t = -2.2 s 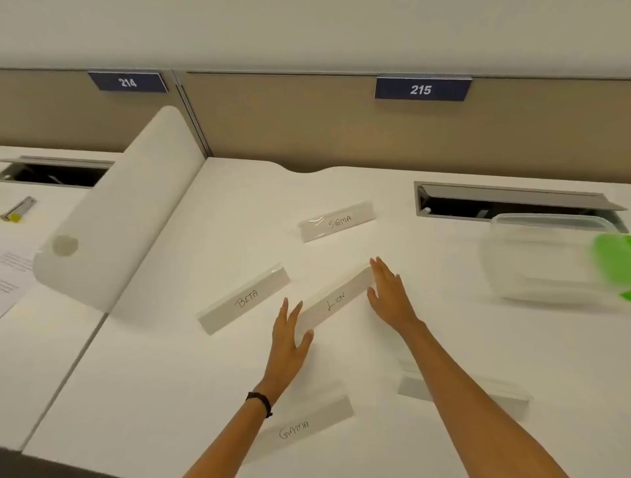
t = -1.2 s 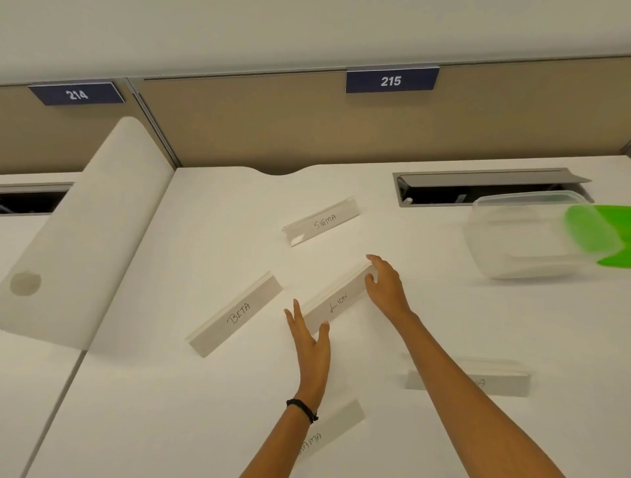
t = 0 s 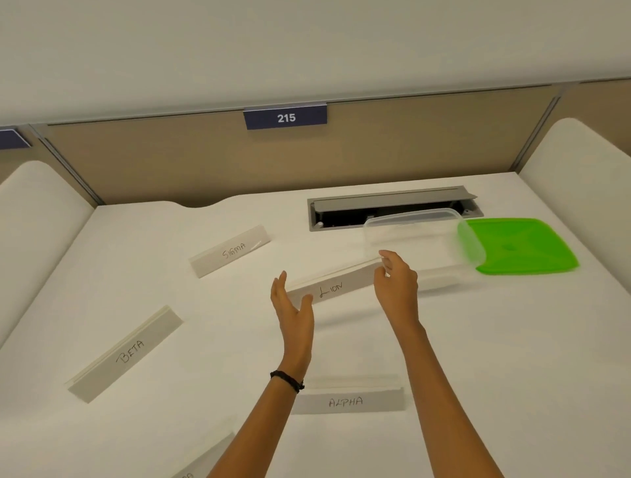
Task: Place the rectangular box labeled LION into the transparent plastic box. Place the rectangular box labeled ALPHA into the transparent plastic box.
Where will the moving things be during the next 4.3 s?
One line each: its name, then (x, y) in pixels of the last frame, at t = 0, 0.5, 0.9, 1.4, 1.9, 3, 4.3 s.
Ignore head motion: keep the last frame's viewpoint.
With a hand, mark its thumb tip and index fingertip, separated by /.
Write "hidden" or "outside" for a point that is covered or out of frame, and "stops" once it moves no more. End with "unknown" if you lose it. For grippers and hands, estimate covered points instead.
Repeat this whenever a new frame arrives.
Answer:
name plate labeled LION: (335, 285) (413, 244) (431, 253) (426, 261) (427, 262) (416, 271) (416, 271)
left hand: (306, 296)/(285, 270) (379, 249)/(368, 223) (405, 251)/(396, 229) (408, 251)/(394, 246) (403, 248)/(390, 263) (368, 288)/(371, 267) (324, 409)/(336, 378)
right hand: (384, 268)/(380, 251) (457, 237)/(456, 220) (467, 243)/(466, 243) (456, 251)/(458, 251) (457, 254)/(455, 253) (451, 275)/(436, 257) (356, 403)/(345, 373)

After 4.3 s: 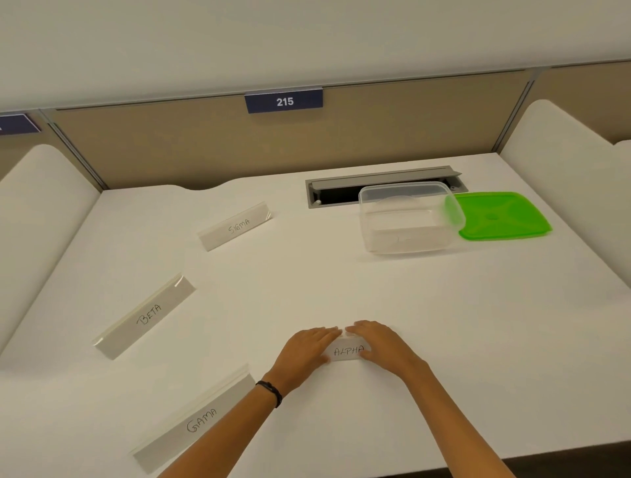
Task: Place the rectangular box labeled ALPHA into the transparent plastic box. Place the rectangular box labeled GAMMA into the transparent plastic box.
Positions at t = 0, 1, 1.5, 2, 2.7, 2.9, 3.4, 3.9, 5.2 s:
name plate labeled ALPHA: (347, 348) (365, 306) (389, 232) (414, 192) (405, 225) (403, 229) (406, 235) stops
name plate labeled GAMA: (200, 419) (200, 419) (200, 419) (200, 419) (200, 419) (200, 419) (200, 419) (200, 419) (201, 397)
left hand: (329, 354)/(339, 328) (304, 291)/(305, 275) (303, 290)/(301, 272) (303, 289)/(301, 270) (303, 289)/(302, 270) (303, 289)/(302, 270) (303, 289)/(301, 270) (277, 302)/(288, 294) (206, 399)/(209, 372)
right hand: (357, 348)/(347, 324) (376, 313)/(368, 287) (400, 249)/(396, 218) (422, 213)/(425, 184) (415, 235)/(403, 220) (416, 236)/(404, 224) (415, 207)/(402, 203) (357, 269)/(343, 268) (240, 367)/(229, 362)

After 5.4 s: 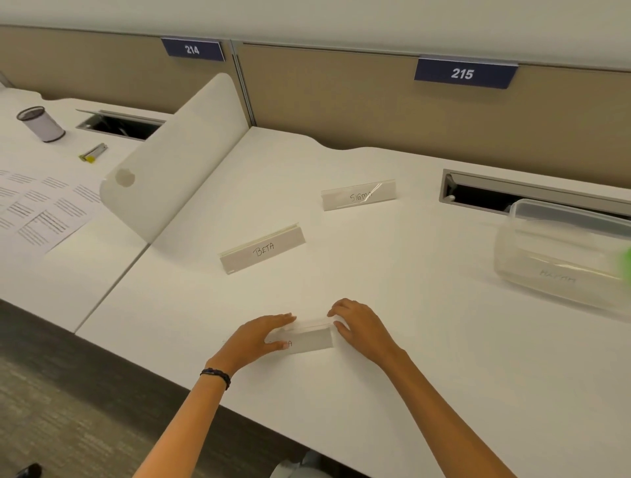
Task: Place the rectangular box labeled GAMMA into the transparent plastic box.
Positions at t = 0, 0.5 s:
left hand: (288, 342)/(293, 315) (250, 341)/(237, 317)

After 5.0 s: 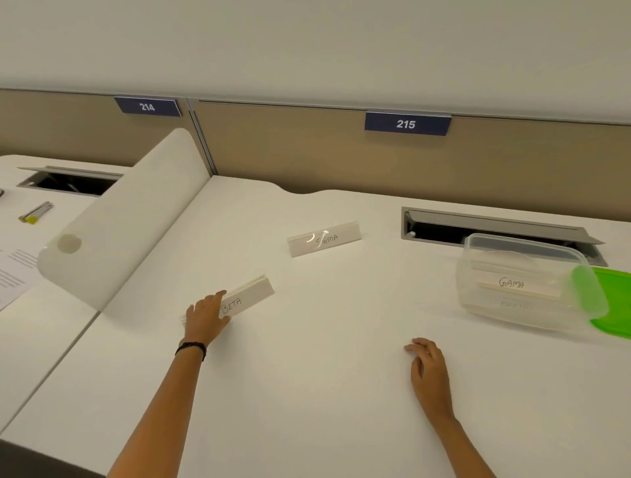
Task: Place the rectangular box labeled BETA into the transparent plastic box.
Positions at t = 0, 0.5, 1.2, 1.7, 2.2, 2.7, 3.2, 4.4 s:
name plate labeled BETA: (231, 305) (246, 310) (269, 324) (297, 311) (380, 310) (478, 270) (531, 246) (508, 282)
left hand: (228, 316)/(223, 292) (236, 323)/(237, 299) (256, 342)/(266, 315) (258, 324)/(255, 289) (324, 321)/(318, 294) (351, 322)/(349, 304) stops
right hand: (422, 365)/(407, 352) (416, 364)/(402, 347) (278, 327)/(268, 291) (311, 318)/(308, 291) (392, 334)/(399, 304) (484, 300)/(504, 273) (542, 272)/(566, 245) (532, 272)/(520, 263)

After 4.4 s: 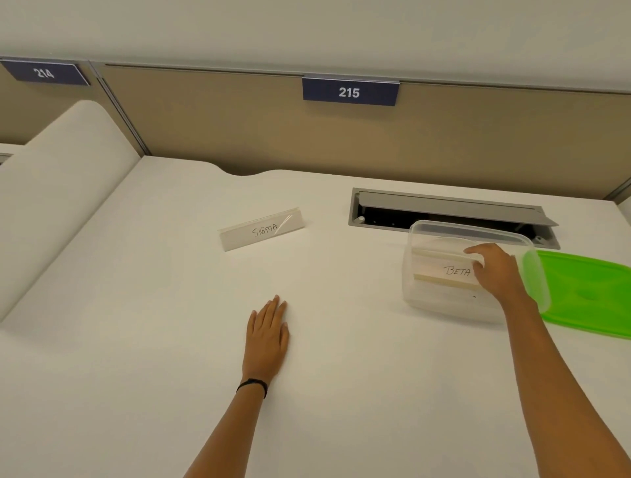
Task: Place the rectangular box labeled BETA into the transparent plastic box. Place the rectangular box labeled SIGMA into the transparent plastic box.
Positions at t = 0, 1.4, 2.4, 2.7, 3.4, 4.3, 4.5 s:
name plate labeled SIGMA: (263, 230) (263, 230) (263, 232) (263, 234) (268, 252) (341, 289) (407, 264)
left hand: (282, 323)/(284, 303) (214, 319)/(214, 296) (212, 317)/(213, 296) (210, 316)/(213, 294) (209, 318)/(212, 296) (306, 312)/(310, 289) (339, 322)/(342, 299)
right hand: (477, 263)/(466, 252) (316, 314)/(306, 297) (275, 233)/(270, 217) (273, 238)/(272, 224) (282, 268)/(280, 237) (353, 291)/(347, 255) (414, 276)/(421, 237)

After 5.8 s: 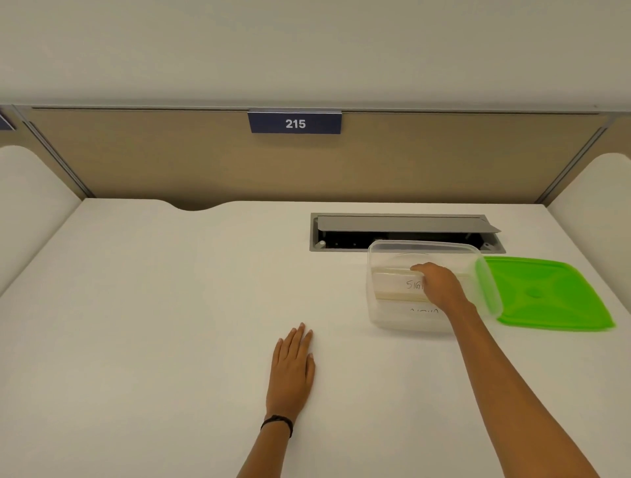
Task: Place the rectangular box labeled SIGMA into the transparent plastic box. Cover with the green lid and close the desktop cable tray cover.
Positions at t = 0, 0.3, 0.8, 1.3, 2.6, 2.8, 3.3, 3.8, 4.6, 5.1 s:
green plastic lid: (542, 294) (542, 294) (542, 294) (542, 294) (574, 327) (583, 320) (568, 255) (478, 273) (435, 305) (424, 282)
left hand: (307, 354)/(310, 329) (307, 355)/(310, 330) (307, 356)/(311, 332) (310, 355)/(310, 332) (307, 358)/(309, 333) (320, 357)/(315, 330) (408, 356)/(407, 326) (429, 347)/(393, 305) (385, 366)/(374, 321) (369, 327)/(362, 308)
right hand: (431, 277)/(415, 264) (432, 277)/(412, 264) (516, 300)/(511, 275) (510, 345)/(519, 322) (534, 343)/(531, 336) (565, 337)/(559, 329) (622, 336)/(623, 325) (630, 363)/outside (532, 356)/(536, 341) (507, 328)/(511, 315)

